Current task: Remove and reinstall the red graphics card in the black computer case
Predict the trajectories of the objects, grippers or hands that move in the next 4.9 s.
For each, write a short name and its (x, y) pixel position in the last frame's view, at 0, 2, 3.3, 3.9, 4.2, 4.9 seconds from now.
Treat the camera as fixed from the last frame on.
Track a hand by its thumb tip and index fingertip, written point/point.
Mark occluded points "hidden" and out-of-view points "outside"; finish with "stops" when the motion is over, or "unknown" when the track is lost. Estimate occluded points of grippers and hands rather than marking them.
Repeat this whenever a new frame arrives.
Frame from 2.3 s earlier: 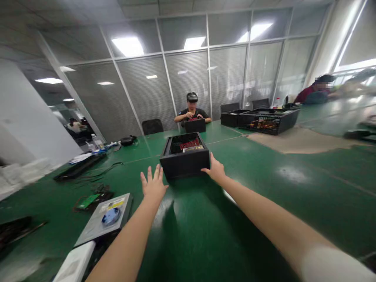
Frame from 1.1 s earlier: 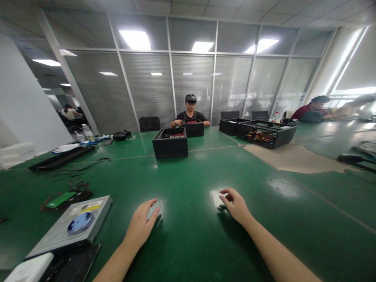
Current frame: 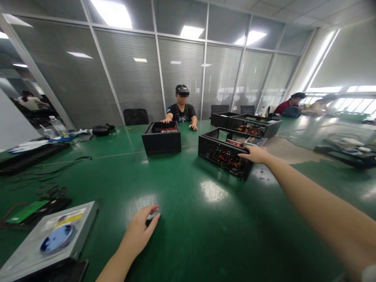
black computer case: (229, 153) (239, 229) (199, 180) (182, 126) stops
red graphics card with fan: (235, 143) (203, 176) (165, 134) stops
right hand: (239, 152)/(244, 149) (211, 172)/(206, 166) (222, 209)/(220, 197) (181, 177)/(182, 172) (195, 206)/(197, 208) (254, 271)/(256, 276)

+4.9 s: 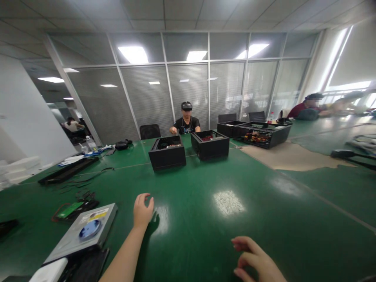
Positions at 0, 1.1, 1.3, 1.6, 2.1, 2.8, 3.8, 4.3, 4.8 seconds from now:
black computer case: (210, 144) (237, 170) (233, 185) (213, 236) (219, 231) (219, 231) (234, 257) (204, 223) (184, 199)
red graphics card: hidden (226, 155) (226, 155) (226, 155) (204, 195) stops
left hand: (152, 199)/(151, 195) (161, 201)/(158, 198) (160, 201)/(157, 198) (151, 199)/(153, 196) (155, 197)/(159, 196) (158, 197)/(163, 199) unknown
right hand: (241, 266)/(243, 271) (234, 169)/(241, 167) (227, 190)/(238, 185) (211, 263)/(205, 220) (212, 191)/(208, 192) (209, 189)/(208, 192) (202, 185)/(195, 178) unknown

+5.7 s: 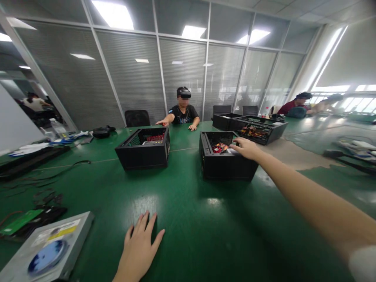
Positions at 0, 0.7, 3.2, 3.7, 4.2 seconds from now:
black computer case: (228, 156) (230, 177) hidden (221, 270) (186, 207)
red graphics card with fan: (220, 148) (220, 148) (204, 194) (202, 204) (202, 204)
right hand: (231, 148)/(232, 145) (232, 178)/(235, 175) (213, 186)/(210, 181) unknown

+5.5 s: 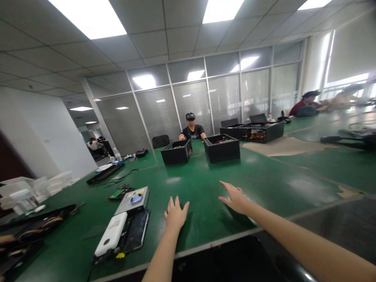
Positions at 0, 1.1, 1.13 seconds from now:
black computer case: (222, 148) (243, 156) (243, 156)
left hand: (187, 203)/(177, 198) (191, 235)/(192, 220) (191, 235)/(192, 220)
right hand: (222, 197)/(221, 182) (242, 150)/(246, 149) (241, 151)/(246, 150)

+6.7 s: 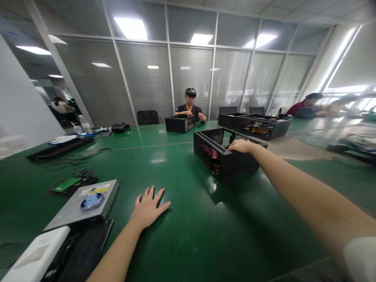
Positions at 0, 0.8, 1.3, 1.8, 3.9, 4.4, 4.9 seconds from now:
black computer case: (180, 123) (180, 123) (180, 123) (180, 123) (180, 123) (180, 123) (255, 148)
black computer case: (228, 154) (238, 218) (238, 218) (238, 218) (200, 175) (159, 133) (159, 133)
red graphics card with fan: hidden (213, 215) (212, 213) (211, 205) (197, 153) hidden hidden
left hand: (168, 203)/(163, 189) (163, 197)/(163, 188) (164, 199)/(162, 189) (165, 200)/(163, 188) (224, 196)/(236, 187) (180, 182)/(173, 173) (177, 183)/(172, 176)
right hand: (227, 150)/(227, 146) (208, 204)/(209, 202) (214, 217)/(197, 207) (221, 192)/(201, 191) (310, 225)/(305, 221) (309, 225)/(306, 217) (265, 144)/(264, 142)

